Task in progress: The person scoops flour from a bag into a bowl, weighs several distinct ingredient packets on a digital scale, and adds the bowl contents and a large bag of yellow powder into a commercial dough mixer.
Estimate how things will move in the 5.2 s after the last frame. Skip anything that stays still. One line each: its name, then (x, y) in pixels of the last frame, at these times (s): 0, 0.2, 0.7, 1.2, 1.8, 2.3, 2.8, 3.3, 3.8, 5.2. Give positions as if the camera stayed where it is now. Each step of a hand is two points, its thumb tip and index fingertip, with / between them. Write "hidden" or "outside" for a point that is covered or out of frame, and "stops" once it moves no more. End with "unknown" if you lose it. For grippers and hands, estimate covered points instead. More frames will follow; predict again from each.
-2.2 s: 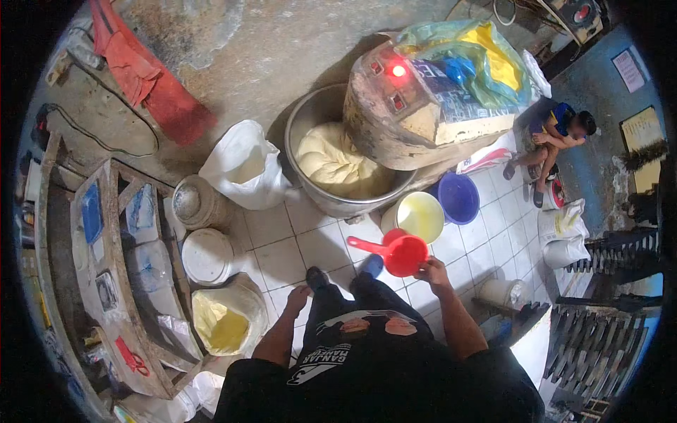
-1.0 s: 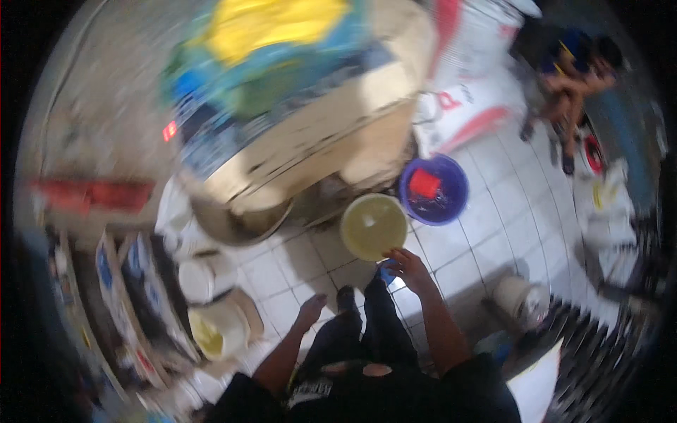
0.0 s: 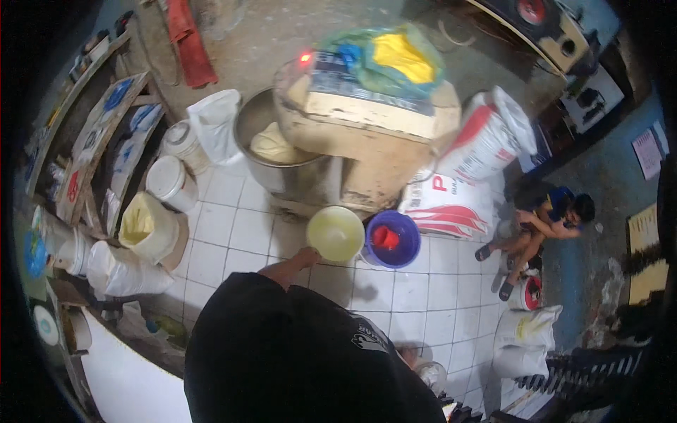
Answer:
purple plastic bowl: hidden hidden hidden (509, 115) (485, 115) (488, 109) (480, 114) (477, 119) (490, 115) (429, 207)
left hand: (322, 258)/(319, 258) (337, 270)/(334, 268) (390, 248)/(386, 250) (506, 162)/(505, 146) (500, 132)/(502, 122) (498, 137)/(500, 133) (502, 135)/(503, 133) (504, 139)/(504, 130) (459, 199)/(455, 192) (425, 309)/(419, 311)
right hand: (391, 354)/(393, 350) (407, 352)/(408, 348) (448, 309)/(448, 303) (511, 127)/(509, 124) (494, 112)/(493, 112) (495, 109)/(492, 101) (484, 126)/(480, 109) (483, 129)/(477, 124) (500, 118)/(495, 113) (443, 202)/(432, 203)

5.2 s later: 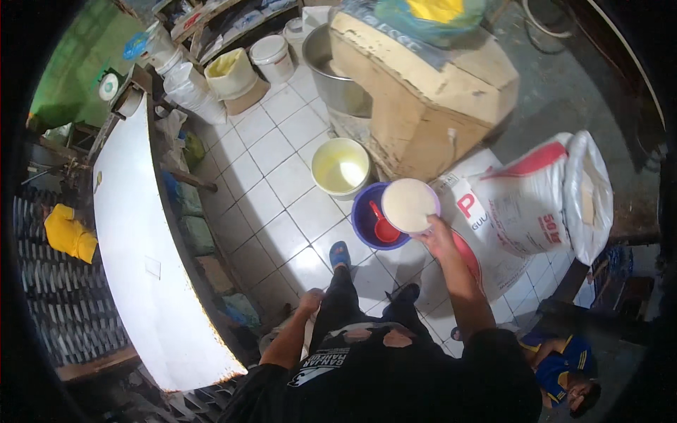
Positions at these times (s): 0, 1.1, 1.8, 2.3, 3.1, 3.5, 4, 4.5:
purple plastic bowl: (409, 206) (353, 146) (596, 207) (559, 185) (575, 194) (582, 199) (572, 190) (399, 186)
left hand: (326, 295)/(324, 291) (297, 261)/(299, 261) (385, 255)/(383, 252) (373, 271)/(373, 272) (380, 256)/(379, 255) (381, 254)/(380, 252) (357, 264)/(358, 258) (310, 273)/(311, 274)
right hand: (428, 216)/(423, 211) (360, 154)/(378, 146) (592, 215)/(610, 208) (563, 188)/(557, 184) (582, 202)/(581, 199) (589, 217)/(584, 211) (585, 217)/(574, 202) (417, 196)/(413, 189)

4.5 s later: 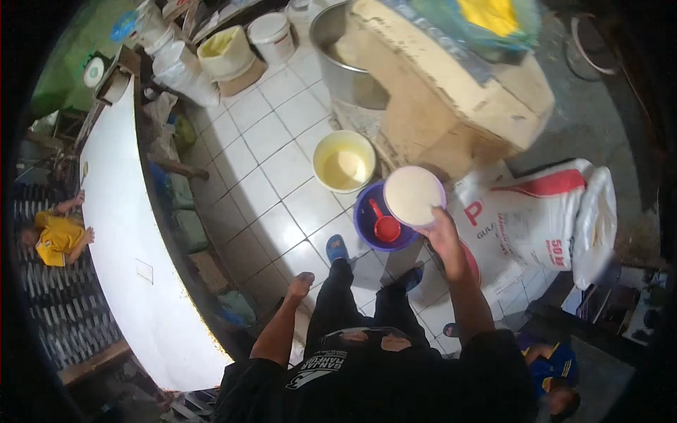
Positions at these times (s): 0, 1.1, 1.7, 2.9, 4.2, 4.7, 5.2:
purple plastic bowl: (415, 197) (404, 176) (602, 246) hidden hidden hidden hidden
left hand: (312, 277)/(313, 276) (306, 270)/(308, 269) (360, 266)/(360, 264) (122, 64)/(137, 55) (201, 44)/(189, 47) (217, 23)/(205, 26) (218, 29)/(208, 34)
right hand: (434, 211)/(429, 201) (430, 188)/(436, 173) (603, 264)/(611, 261) (183, 89)/(194, 94) outside outside outside

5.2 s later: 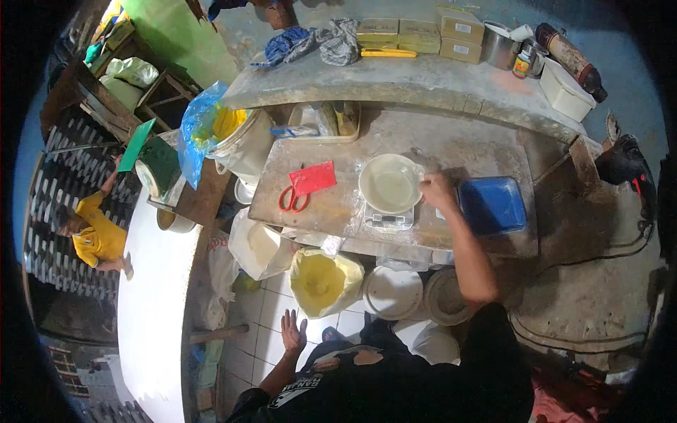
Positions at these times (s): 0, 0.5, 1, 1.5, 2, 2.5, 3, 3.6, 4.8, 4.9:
blue and silver ingredient packet: (294, 131) (294, 131) (294, 131) (294, 131) (294, 131) (294, 131) (288, 124) (298, 233) (422, 185) (424, 189)
left hand: (306, 322)/(293, 312) (289, 311)/(282, 302) (264, 301)/(258, 294) (264, 328)/(259, 324) (264, 305)/(259, 297) (279, 165)/(275, 142) (301, 126)/(304, 124) (297, 219)/(305, 212) (284, 315)/(285, 313) (288, 311)/(289, 309)
right hand: (420, 185)/(419, 186) (426, 218)/(428, 214) (383, 241)/(382, 229) (377, 238)/(375, 226) (377, 236)/(377, 226) (383, 360)/(387, 358) (342, 353)/(344, 353) (321, 245)/(318, 223) (440, 184)/(454, 179) (435, 186)/(454, 180)

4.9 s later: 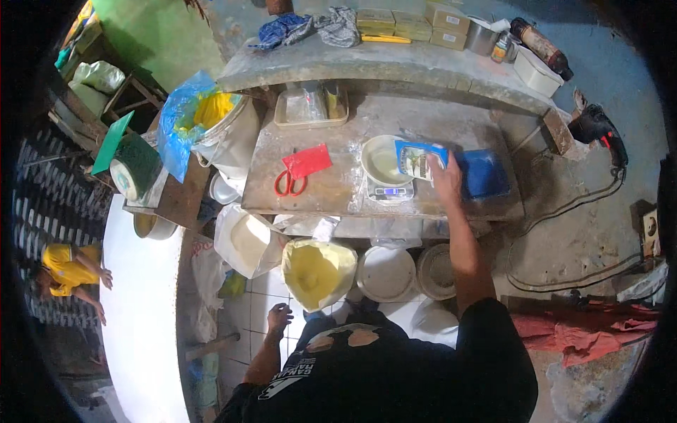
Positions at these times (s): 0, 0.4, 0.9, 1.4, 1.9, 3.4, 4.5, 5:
blue and silver ingredient packet: (421, 160) (425, 152) (427, 151) (430, 144) (427, 145) (280, 174) (273, 114) (273, 114)
left hand: (288, 307)/(287, 306) (288, 305)/(288, 304) (285, 308)/(285, 306) (282, 314)/(281, 313) (287, 315)/(287, 314) (272, 175)/(275, 180) (271, 256)/(261, 240) (277, 311)/(266, 298)
right hand: (430, 156)/(443, 152) (437, 149)/(441, 147) (442, 145)/(446, 145) (451, 140)/(446, 142) (443, 139)/(444, 139) (317, 217)/(303, 226) (451, 165)/(447, 175) (419, 161)/(419, 173)

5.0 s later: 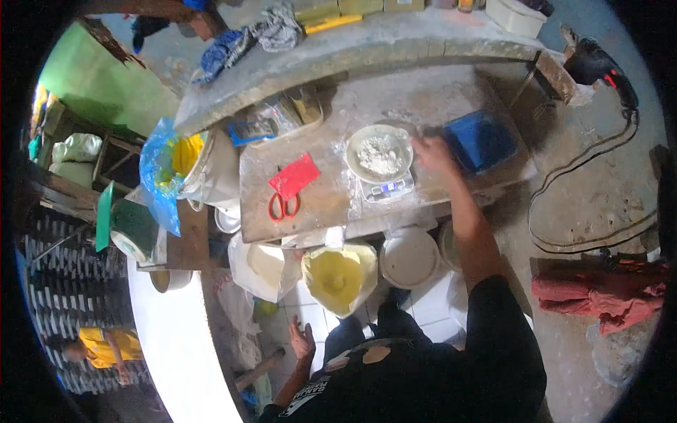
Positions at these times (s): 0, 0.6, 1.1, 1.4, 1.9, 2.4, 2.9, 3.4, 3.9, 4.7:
cream plastic bowl with handle: (380, 153) (400, 255) (395, 417) outside outside (404, 422) (400, 421) (447, 344) (424, 181) (379, 154)
left hand: (308, 325)/(294, 315) (317, 292)/(318, 282) (350, 353)/(351, 349) (340, 379)/(340, 376) (331, 419)/(331, 415) (315, 412)/(315, 409) (332, 411)/(333, 407) (329, 340)/(330, 338) (268, 294)/(268, 284) (294, 147)/(286, 144)
right hand: (414, 142)/(418, 154) (423, 275)/(427, 271) outside outside outside outside (409, 421)/(410, 421) (476, 340)/(485, 335) (464, 174)/(467, 159) (430, 173)/(431, 175)

